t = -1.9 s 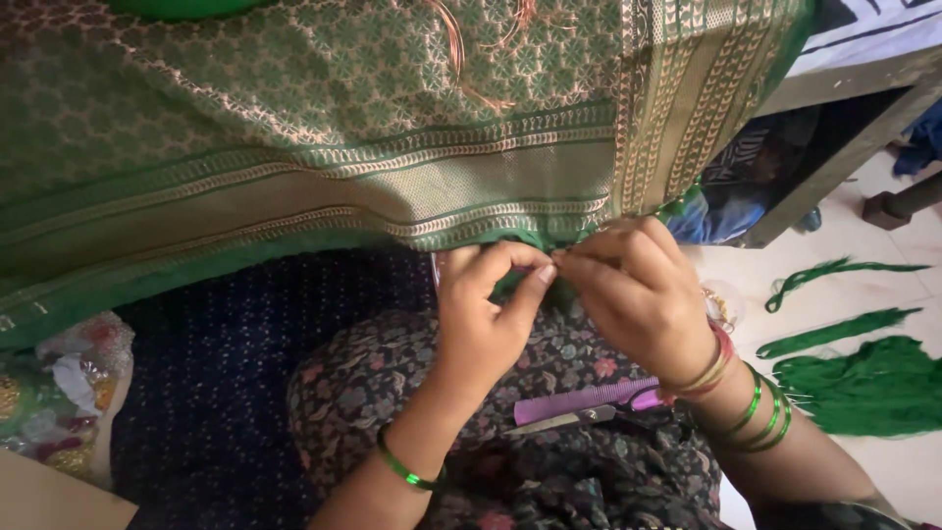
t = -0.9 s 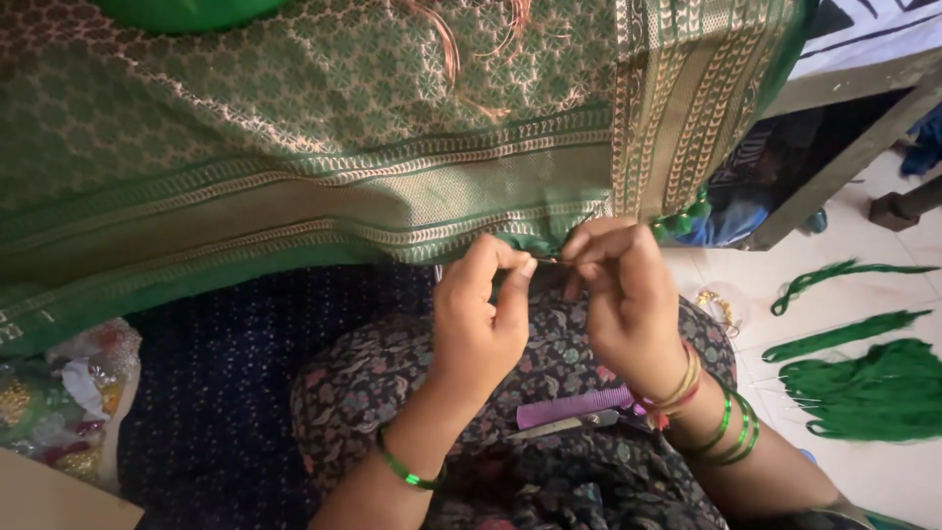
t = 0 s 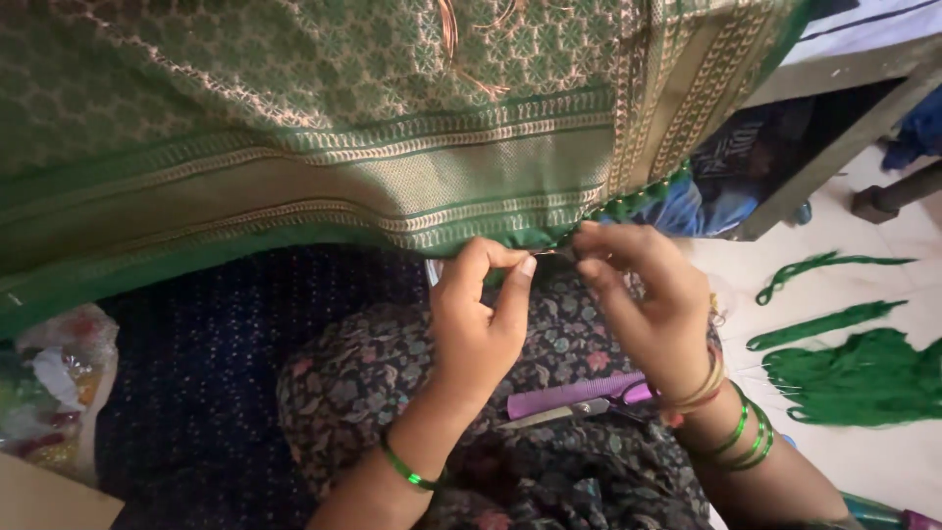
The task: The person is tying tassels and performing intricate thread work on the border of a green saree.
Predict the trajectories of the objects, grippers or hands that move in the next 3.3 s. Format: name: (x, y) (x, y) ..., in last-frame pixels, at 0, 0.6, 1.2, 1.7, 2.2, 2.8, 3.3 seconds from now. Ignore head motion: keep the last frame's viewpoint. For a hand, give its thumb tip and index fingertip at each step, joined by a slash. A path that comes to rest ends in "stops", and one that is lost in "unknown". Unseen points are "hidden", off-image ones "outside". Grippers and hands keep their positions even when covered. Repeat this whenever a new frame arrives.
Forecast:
metal scissors with black handles: (589, 408) (589, 408) (589, 408) (630, 477) (629, 394) (631, 392) (622, 386)
short gold thread strand: (549, 252) (516, 243) (525, 231) (532, 223) (548, 231) (541, 229) (538, 229)
left hand: (529, 260)/(515, 263) (493, 245)/(483, 253) (522, 251)/(513, 250) (531, 233)/(526, 236) (543, 253)/(534, 254) (530, 243)/(525, 247) (519, 244)/(516, 249)
right hand: (592, 259)/(597, 226) (620, 256)/(623, 245) (670, 477)/(652, 437) (687, 488)/(667, 443) (604, 404)/(644, 377) (623, 413)/(640, 397) (636, 426)/(626, 412)

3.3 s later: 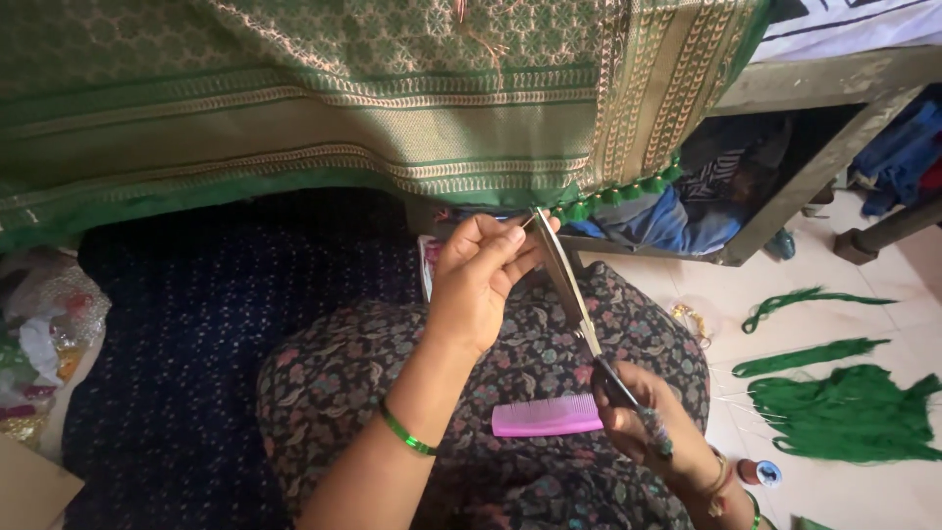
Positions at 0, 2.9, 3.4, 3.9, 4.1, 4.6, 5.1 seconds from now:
metal scissors with black handles: (592, 342) (567, 422) (567, 422) (567, 422) (567, 422) (635, 471) (778, 320)
green saree with gold border: (375, 96) (375, 96) (375, 96) (375, 96) (375, 96) (458, 102) (407, 121)
bunch of green silk thread: hidden hidden hidden hidden hidden (579, 226) (583, 247)

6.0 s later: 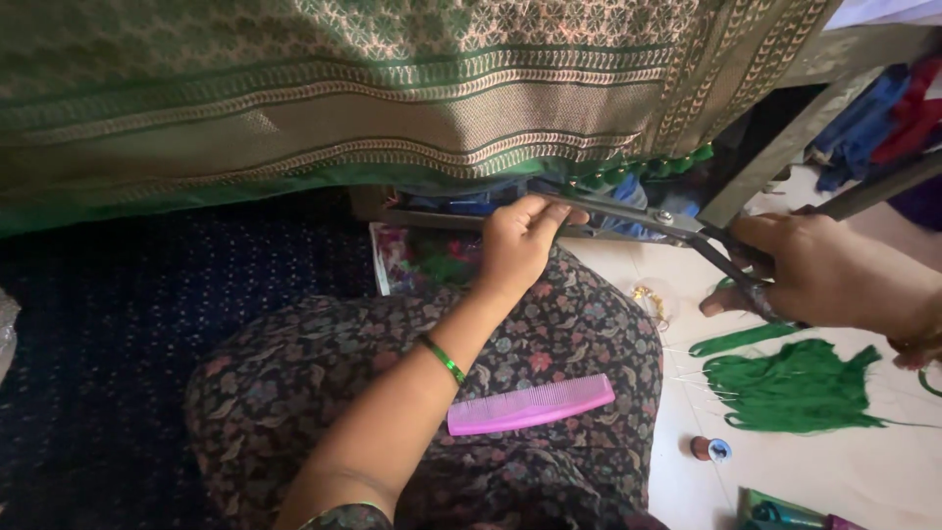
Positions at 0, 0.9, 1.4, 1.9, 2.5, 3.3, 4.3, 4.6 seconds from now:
metal scissors with black handles: (680, 225) (559, 439) (557, 412) stops
green saree with gold border: (397, 91) (397, 91) (397, 91) (397, 91) (397, 91) (413, 78) (430, 81) (418, 75)
bunch of green silk thread: (556, 221) (487, 248) (461, 293) (479, 252) (519, 249) (592, 299) (584, 275) (566, 270)
left hand: (564, 205)/(573, 209) (485, 242)/(502, 247) (445, 265)/(467, 268) (436, 281)/(429, 257) (522, 295)/(518, 233) (603, 187)/(604, 210) (569, 252)/(580, 245) (561, 237)/(571, 247)
right hand: (719, 304)/(735, 253) (600, 438)/(595, 430) (472, 309)/(448, 311) (520, 221)/(516, 213) (514, 265)/(513, 251) (650, 265)/(653, 257) (596, 258)/(589, 259) (581, 248)/(574, 248)

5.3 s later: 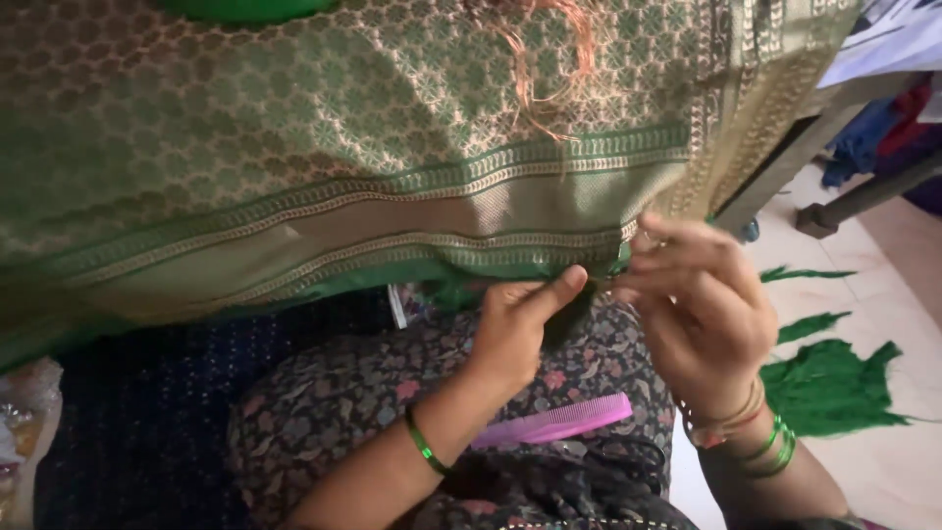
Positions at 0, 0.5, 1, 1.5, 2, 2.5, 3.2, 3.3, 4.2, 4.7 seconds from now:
pink plastic comb: (552, 421) (552, 421) (552, 421) (552, 421) (552, 421) (552, 421) (580, 395) (622, 326) (546, 431) (532, 387)
green saree with gold border: (412, 155) (398, 163) (416, 152) (421, 161) (414, 165) (413, 198) (399, 178) (393, 177) (384, 152) (395, 162)
bunch of green silk thread: (568, 315) (575, 326) (585, 292) (577, 315) (560, 304) (557, 302) (548, 288) (543, 284) (557, 275) (550, 307)
left hand: (581, 278)/(597, 285) (575, 276)/(599, 276) (582, 264)/(592, 295) (577, 296)/(596, 298) (554, 303)/(557, 296) (576, 270)/(578, 264) (566, 259)/(582, 272) (560, 255)/(572, 267) (566, 273)/(575, 284) (558, 314)/(557, 306)
right hand: (605, 290)/(619, 283) (651, 235)/(652, 234) (760, 201)/(777, 211) (633, 360)/(598, 363) (581, 264)/(570, 268) (585, 339)/(586, 323) (609, 418)/(578, 392) (621, 345)/(601, 326) (558, 449)/(533, 435) (569, 277)/(553, 274)

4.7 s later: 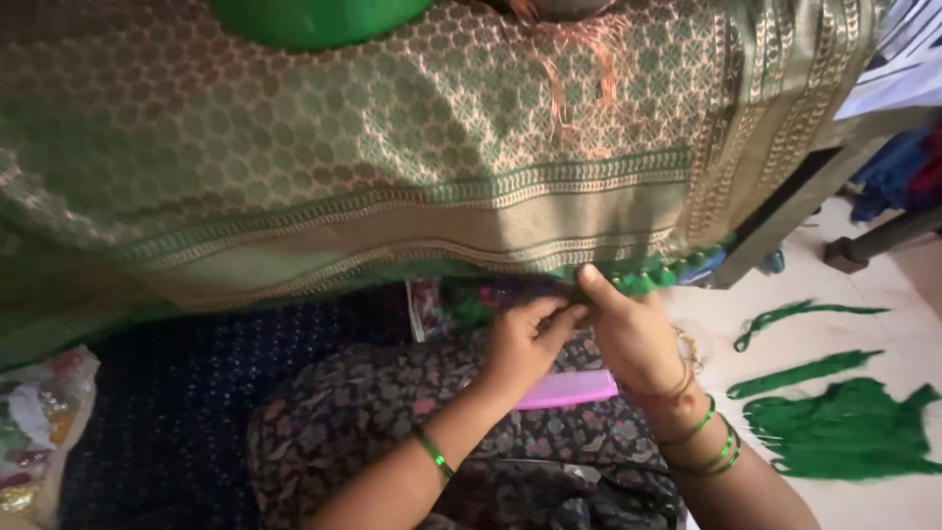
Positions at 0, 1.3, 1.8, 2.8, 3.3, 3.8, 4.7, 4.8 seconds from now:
bunch of green silk thread: (571, 302) (586, 287) (591, 282) (597, 296) (586, 297) (576, 287) (571, 289) (582, 300)
short gold thread strand: hidden hidden hidden (598, 337) (616, 294) (614, 277) (597, 266) (605, 275)
left hand: (579, 308)/(578, 301) (593, 267)/(601, 276) (578, 262)/(594, 272) (589, 273)/(609, 285) (598, 285)/(607, 292) (600, 280)/(586, 287) (597, 279)/(591, 268) (594, 287)/(596, 282)
right hand: (591, 272)/(575, 269) (640, 278)/(651, 273) (940, 393)/(936, 365) (605, 361)/(627, 318) (654, 300)/(632, 293) (657, 280)/(631, 270) (605, 257)/(593, 248) (613, 273)/(602, 255)

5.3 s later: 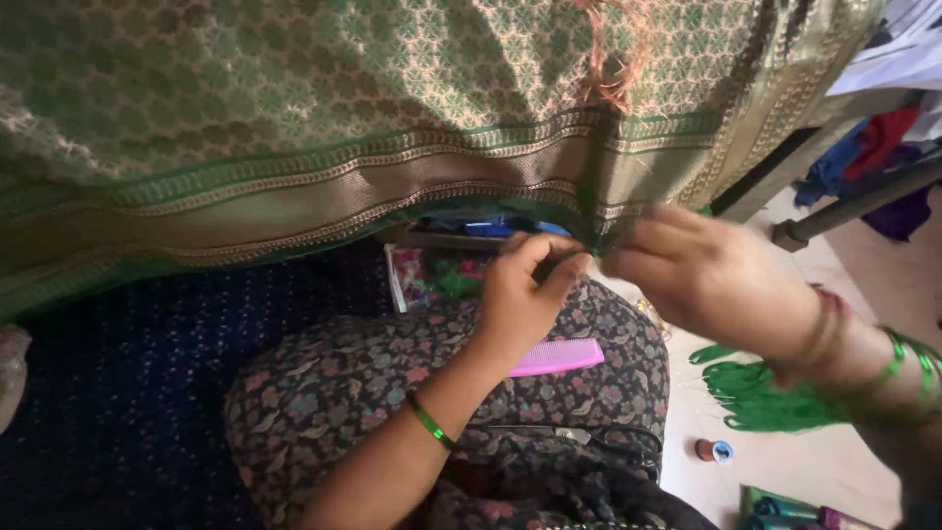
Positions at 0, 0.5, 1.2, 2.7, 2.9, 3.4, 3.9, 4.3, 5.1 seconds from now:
bunch of green silk thread: (551, 266) (557, 260) (539, 264) (572, 261) stops
short gold thread strand: (596, 259) hidden hidden (573, 241) (578, 242) (602, 260) (584, 258) (587, 263) (598, 248)
left hand: (579, 258)/(574, 250) (583, 255)/(579, 248) (568, 256)/(555, 248) (557, 243)/(549, 236) (565, 241)/(556, 239) (586, 267)/(589, 256) (573, 264)/(572, 263) (575, 268)/(572, 261) (596, 288)/(589, 276)
right hand: (643, 282)/(612, 268) (615, 241)/(593, 213) (578, 242)/(548, 230) (595, 249)/(596, 254) (593, 252)/(594, 252) (618, 271)/(618, 264) (606, 269)/(600, 247) (610, 267)/(603, 248) (610, 263)/(613, 254)

